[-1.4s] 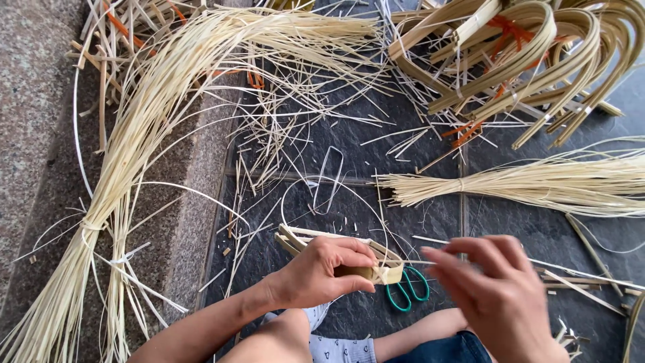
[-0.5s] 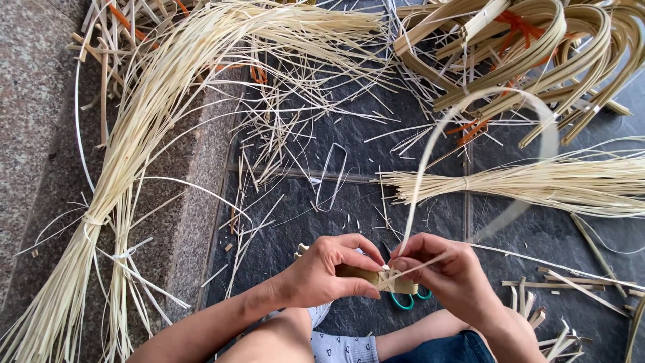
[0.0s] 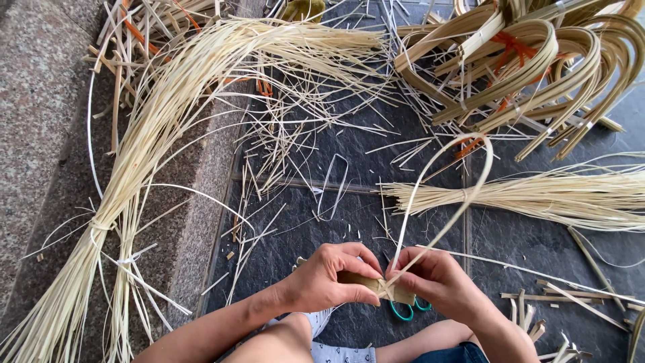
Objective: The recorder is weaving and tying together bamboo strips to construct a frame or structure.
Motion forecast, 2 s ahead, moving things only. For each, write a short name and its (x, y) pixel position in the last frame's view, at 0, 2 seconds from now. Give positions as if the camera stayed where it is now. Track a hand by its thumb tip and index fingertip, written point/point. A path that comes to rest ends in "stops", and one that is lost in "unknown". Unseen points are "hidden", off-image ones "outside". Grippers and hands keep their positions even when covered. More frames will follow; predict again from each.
curved bamboo frame: (368, 283) (373, 262)
thin pale binding strip: (469, 138) (378, 289)
left hand: (375, 305)/(382, 286) (359, 254)/(366, 239)

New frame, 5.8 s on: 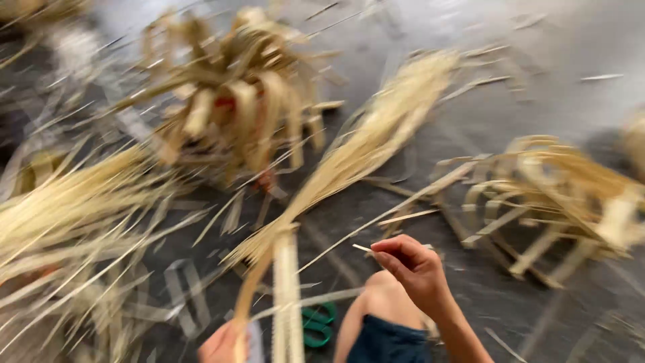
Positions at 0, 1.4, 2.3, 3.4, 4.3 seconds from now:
curved bamboo frame: (267, 297) (311, 299) (310, 296) (301, 299) (315, 298)
thin pale binding strip: (338, 294) (282, 297) (292, 307) (278, 287) (311, 292)
left hand: (263, 335)/(273, 338) (248, 332)/(265, 342) (246, 335)/(262, 344) (232, 338)/(248, 344) (250, 333)/(263, 335)
right hand: (388, 261)/(381, 253) (257, 337)/(256, 330) (254, 340)/(253, 331) outside/(219, 340) outside

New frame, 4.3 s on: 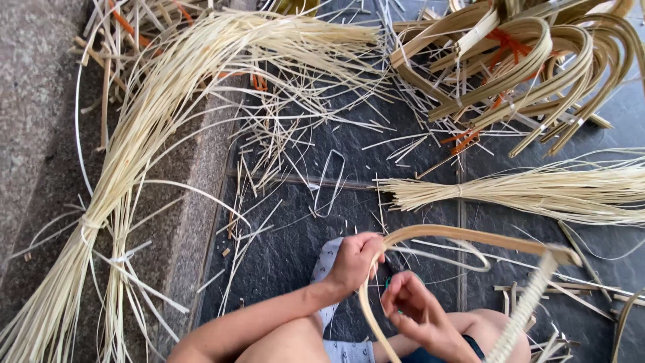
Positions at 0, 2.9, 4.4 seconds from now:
curved bamboo frame: (459, 262) (325, 233) (340, 229)
thin pale binding strip: (459, 254) (357, 314) (391, 250)
left hand: (378, 237)/(385, 246) (377, 226)/(385, 239) (392, 222)/(399, 227)
right hand: (389, 316)/(391, 290) (440, 345)/(433, 326) (401, 247)/(403, 243)

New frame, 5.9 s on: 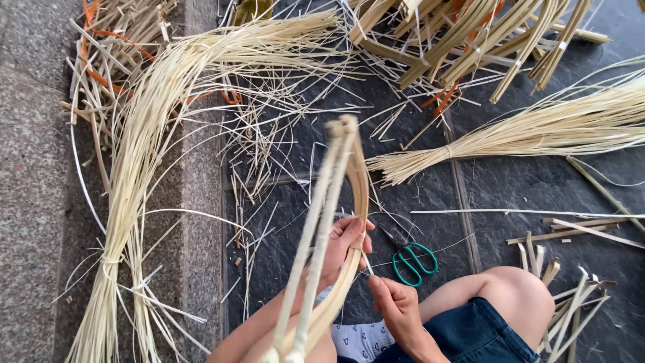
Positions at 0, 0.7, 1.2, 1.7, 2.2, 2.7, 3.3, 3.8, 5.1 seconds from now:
curved bamboo frame: (331, 237) (261, 210) (252, 230) (270, 251) (257, 237) (321, 174) (339, 187) (363, 213) (348, 233)
thin pale binding strip: (370, 270) (394, 264) (384, 260) (397, 262) (393, 275) (393, 275) (392, 276) (408, 289) (391, 295)
green-handled scissors: (408, 256) (402, 252) (407, 236) (328, 252) (371, 243) (410, 215) stops
left hand: (359, 220)/(371, 230) (328, 196)/(342, 193) (320, 190)/(328, 178) (329, 192)/(333, 180) (284, 173)/(290, 170) (299, 187)/(299, 177) (334, 223)/(350, 203) (359, 242)/(367, 230) (379, 258)/(391, 252)
right hand: (377, 280)/(378, 304) (400, 248)/(408, 256) (413, 249)/(416, 238) (343, 251)/(343, 260) (385, 238)/(384, 239) (383, 228)/(389, 223) (371, 229)/(367, 224) (390, 251)/(384, 245) (385, 255)/(384, 246)

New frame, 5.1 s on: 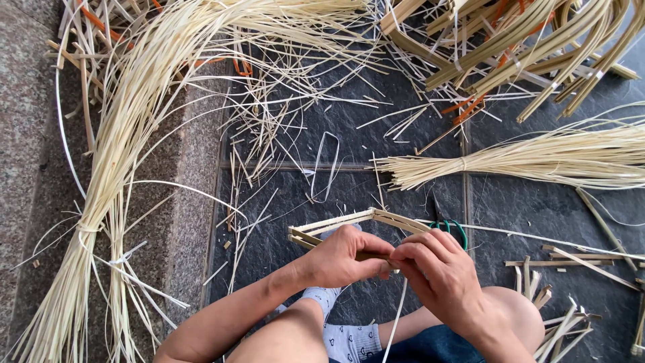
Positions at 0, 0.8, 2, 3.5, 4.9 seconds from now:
curved bamboo frame: (358, 237) (385, 228) (365, 253) (368, 242) (382, 242)
thin pale binding strip: (399, 308) (398, 294) (375, 294) (411, 309) (394, 214)
left hand: (389, 268)/(401, 262) (374, 235)/(374, 236) (392, 284)/(397, 277) (389, 254)/(397, 255) (396, 246)/(390, 255)
right hand: (396, 265)/(398, 256) (412, 259)/(403, 254) (389, 245)/(391, 261) (402, 272)/(399, 266) (396, 274)/(387, 266)

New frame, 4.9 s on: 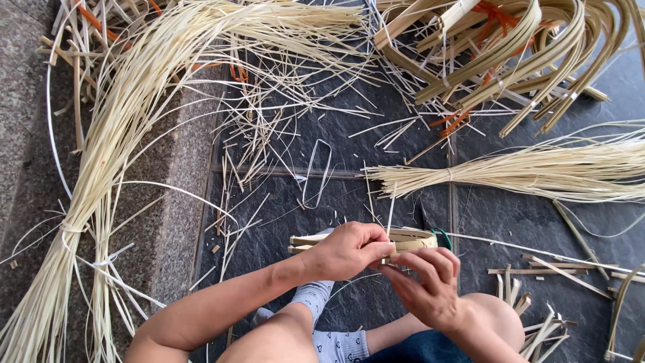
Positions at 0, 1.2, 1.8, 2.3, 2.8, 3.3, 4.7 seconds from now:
curved bamboo frame: (378, 244) (374, 251) (365, 253) (369, 263) (417, 204) (446, 206) (390, 205)
thin pale binding strip: (390, 217) (405, 267) (422, 208) (401, 208) (404, 201) (462, 217) (427, 205)
left hand: (391, 249)/(386, 258) (390, 264)/(393, 267) (393, 281)/(413, 278) (391, 305)/(401, 278) (383, 296)/(390, 290) (389, 264)/(401, 254) (360, 227)/(370, 218)
right hand: (392, 276)/(384, 267) (422, 268)/(424, 256) (402, 262)/(411, 255) (398, 265)/(401, 277) (472, 245)/(455, 251) (419, 249)/(414, 244) (454, 199)/(455, 191)

